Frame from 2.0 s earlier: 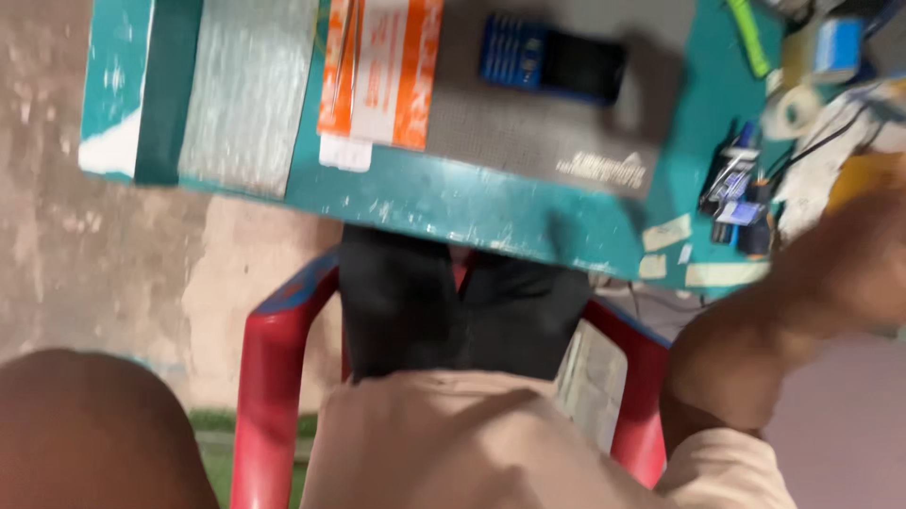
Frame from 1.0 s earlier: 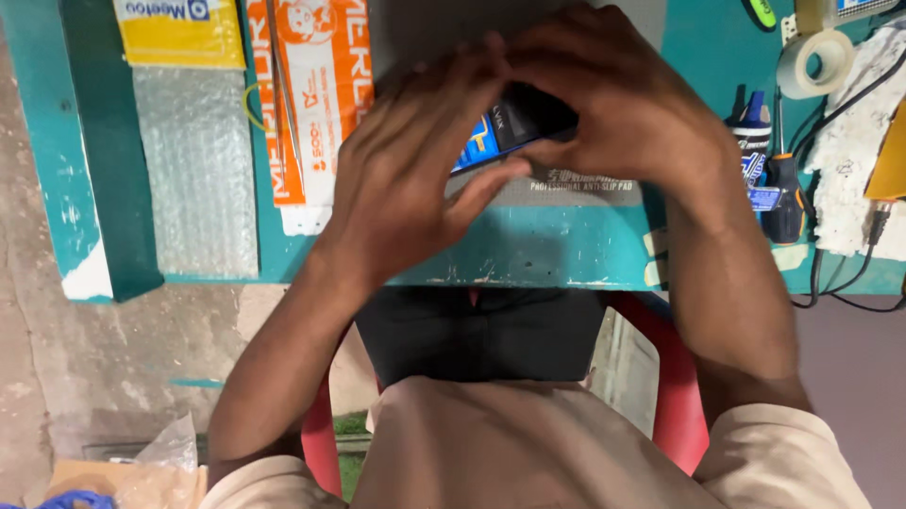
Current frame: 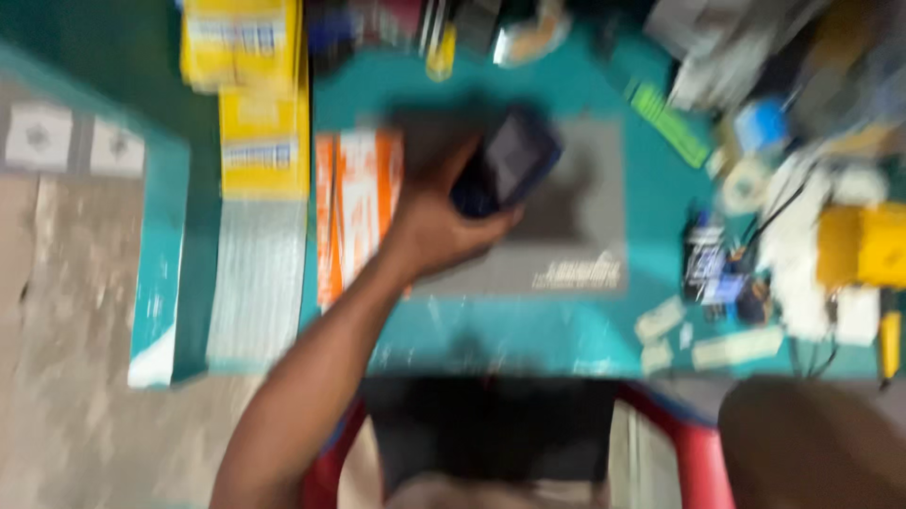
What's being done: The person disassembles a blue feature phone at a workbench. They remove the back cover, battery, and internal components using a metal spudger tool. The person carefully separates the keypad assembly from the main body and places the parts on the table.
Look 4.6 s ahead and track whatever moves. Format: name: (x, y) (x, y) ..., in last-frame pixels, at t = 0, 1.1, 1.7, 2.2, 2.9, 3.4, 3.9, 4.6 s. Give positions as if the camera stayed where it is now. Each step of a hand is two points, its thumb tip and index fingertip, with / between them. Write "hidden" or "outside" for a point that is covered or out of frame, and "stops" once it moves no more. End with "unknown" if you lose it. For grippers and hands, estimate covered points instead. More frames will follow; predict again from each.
feature phone body: (503, 165) (464, 108) (452, 110) (458, 171) (461, 193) (490, 175) (506, 119) (519, 117)
left hand: (518, 216)/(483, 126) (475, 140)/(463, 67) (457, 124)/(441, 67) (463, 182)/(442, 144) (491, 211)/(453, 155) (508, 192)/(477, 128) (532, 157)/(500, 92) (532, 171)/(503, 106)
right hand: (654, 122)/(683, 65) (501, 128)/(512, 101) (508, 176)/(486, 138) (510, 229)/(488, 191) (500, 213)/(490, 184) (523, 202)/(507, 168) (537, 143)/(521, 96) (531, 125)/(517, 71)

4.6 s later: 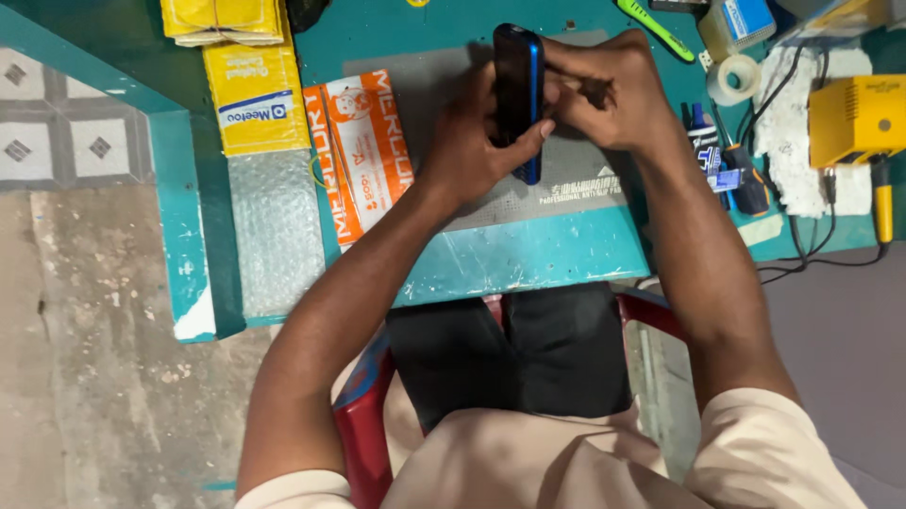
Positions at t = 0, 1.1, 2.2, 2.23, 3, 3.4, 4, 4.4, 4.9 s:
feature phone body: (520, 99) (527, 72) (504, 67) (503, 66) (478, 49) (475, 54) (479, 60) (466, 52) (461, 46)
phone back cover: hidden (562, 45) (618, 97) (618, 95) (577, 59) stops
left hand: (550, 128)/(517, 70) (540, 129)/(505, 46) (493, 106)/(528, 24) (494, 105)/(524, 25) (503, 80)/(467, 19) (504, 82)/(467, 29) (515, 85)/(482, 42) (493, 62)/(465, 33) (483, 54)/outside
right hand: (546, 82)/(531, 31) (580, 57)/(586, 51) (599, 38)/(584, 12) (597, 34)/(584, 11) (525, 107)/(525, 84) (521, 113)/(520, 91) (523, 114)/(526, 101) (525, 113)/(511, 81) (527, 108)/(519, 62)

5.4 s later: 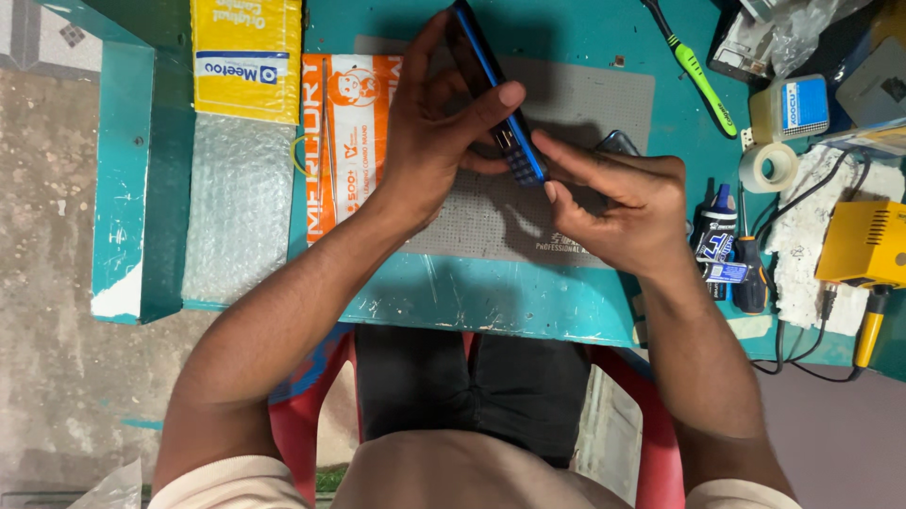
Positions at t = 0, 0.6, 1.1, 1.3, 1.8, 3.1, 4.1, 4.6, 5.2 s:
feature phone body: (494, 89) (493, 88) (533, 127) (545, 137) (544, 141) (537, 141) (520, 125) (492, 103) (491, 101)
left hand: (512, 102)/(446, 10) (508, 94)/(443, 15) (559, 188)/(508, 35) (560, 206)/(536, 65) (541, 184)/(537, 78) (547, 188)/(516, 86) (554, 173)/(501, 68) (514, 122)/(465, 36) (510, 117)/(463, 31)
right hand: (545, 183)/(548, 130) (541, 179)/(543, 130) (575, 152)/(573, 127) (579, 169)/(590, 131) (582, 177)/(599, 137) (567, 160)/(584, 126) (542, 158)/(559, 104) (540, 144)/(534, 112) (526, 160)/(528, 137)

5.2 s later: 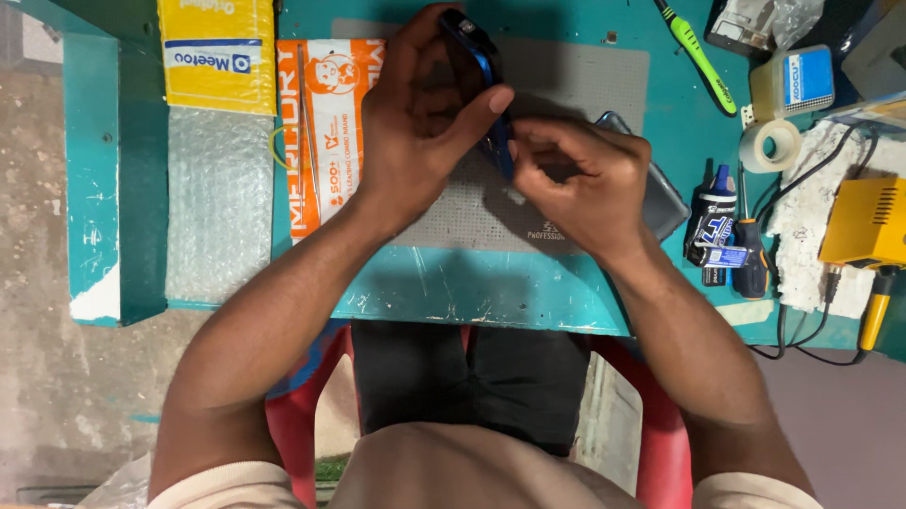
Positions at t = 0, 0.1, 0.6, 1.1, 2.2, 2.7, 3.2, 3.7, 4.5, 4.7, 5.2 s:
feature phone body: (478, 85) (480, 86) (481, 79) (480, 86) (475, 86) (489, 81) (498, 69) (521, 64) (546, 66) (585, 45) (587, 39)
phone front housing with keypad: hidden hidden hidden hidden hidden (465, 87) (463, 92) (456, 78) (454, 63) stops
left hand: (499, 102)/(446, 10) (502, 103)/(447, 11) (493, 100)/(440, 8) (482, 71)/(450, 15) (461, 46)/(441, 17) (471, 68)/(445, 9) (467, 63)/(455, 1) (423, 26)/(451, 3) (463, 103)/(455, 7) (472, 126)/outside (468, 127)/(488, 17)
right hand: (518, 147)/(520, 123) (517, 145)/(519, 124) (512, 155)/(519, 127) (512, 165)/(514, 114) (522, 173)/(506, 115) (529, 164)/(519, 100) (539, 150)/(540, 74) (546, 114)/(553, 60) (556, 113)/(557, 68) (592, 86)/(599, 43) (600, 81)/(606, 39)

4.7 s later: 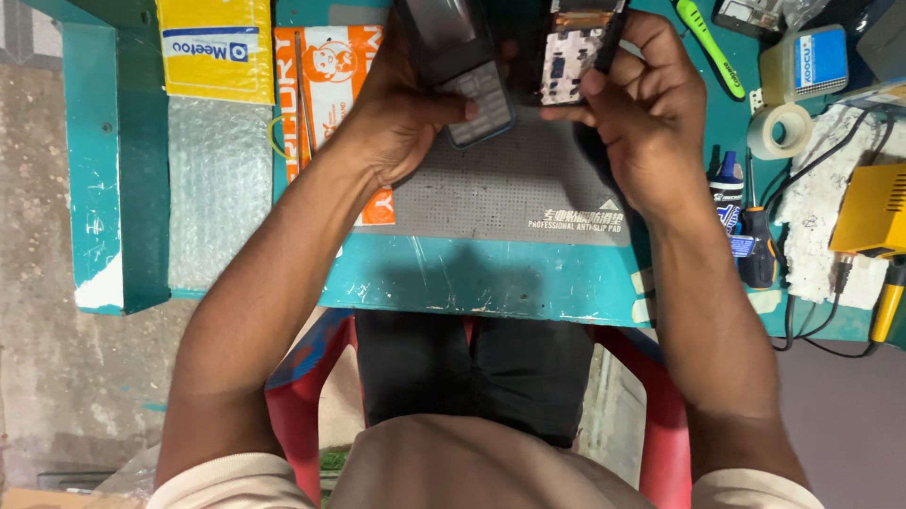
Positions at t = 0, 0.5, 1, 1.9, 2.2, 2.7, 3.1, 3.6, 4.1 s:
feature phone body: (580, 35) (583, 30) (581, 30) (601, 3) outside (530, 9) (521, 17) stops
phone front housing with keypad: (456, 59) (453, 58) (453, 50) (325, 3) (342, 28) (352, 55) (356, 59) (355, 59) (363, 63)
left hand: (470, 120)/outside (467, 122)/(484, 11) (468, 114)/(485, 17) (316, 26)/outside (326, 66)/outside (356, 96)/(344, 16) (360, 97)/outside (343, 86)/(325, 22) (349, 88)/(330, 25)
right hand: (589, 77)/(595, 33) (597, 72)/(602, 30) (598, 69)/(600, 27) (610, 47)/(622, 3) (603, 41)/outside (553, 80)/(554, 29) (543, 86)/(545, 35) (545, 84)/(543, 36) (544, 89)/(541, 43)

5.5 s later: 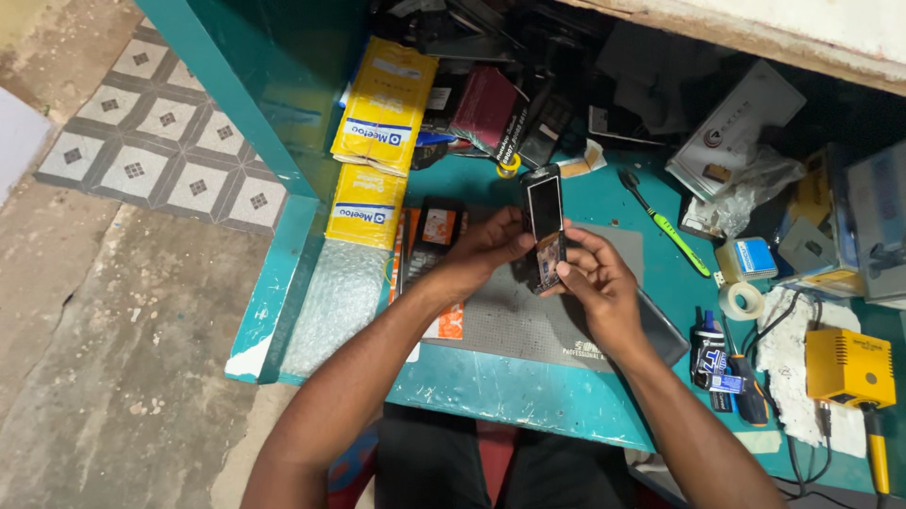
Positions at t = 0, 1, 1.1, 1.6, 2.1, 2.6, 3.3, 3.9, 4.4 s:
feature phone body: (545, 230) (552, 210) (546, 211) (536, 223) (535, 241) (537, 246) (537, 250) (543, 236) (542, 230)
left hand: (533, 239)/(540, 222) (545, 240)/(544, 211) (539, 236)/(539, 208) (535, 250)/(531, 227) (532, 267)/(528, 242) (538, 262)/(531, 239) (538, 264)/(534, 245) (534, 255)/(536, 228) (537, 255)/(537, 234)
right hand: (562, 265)/(565, 232) (547, 264)/(570, 222) (543, 262)/(564, 219) (545, 279)/(551, 245) (539, 291)/(547, 262) (539, 297)/(549, 260) (550, 299)/(548, 258) (544, 292)/(574, 245) (559, 282)/(572, 249)

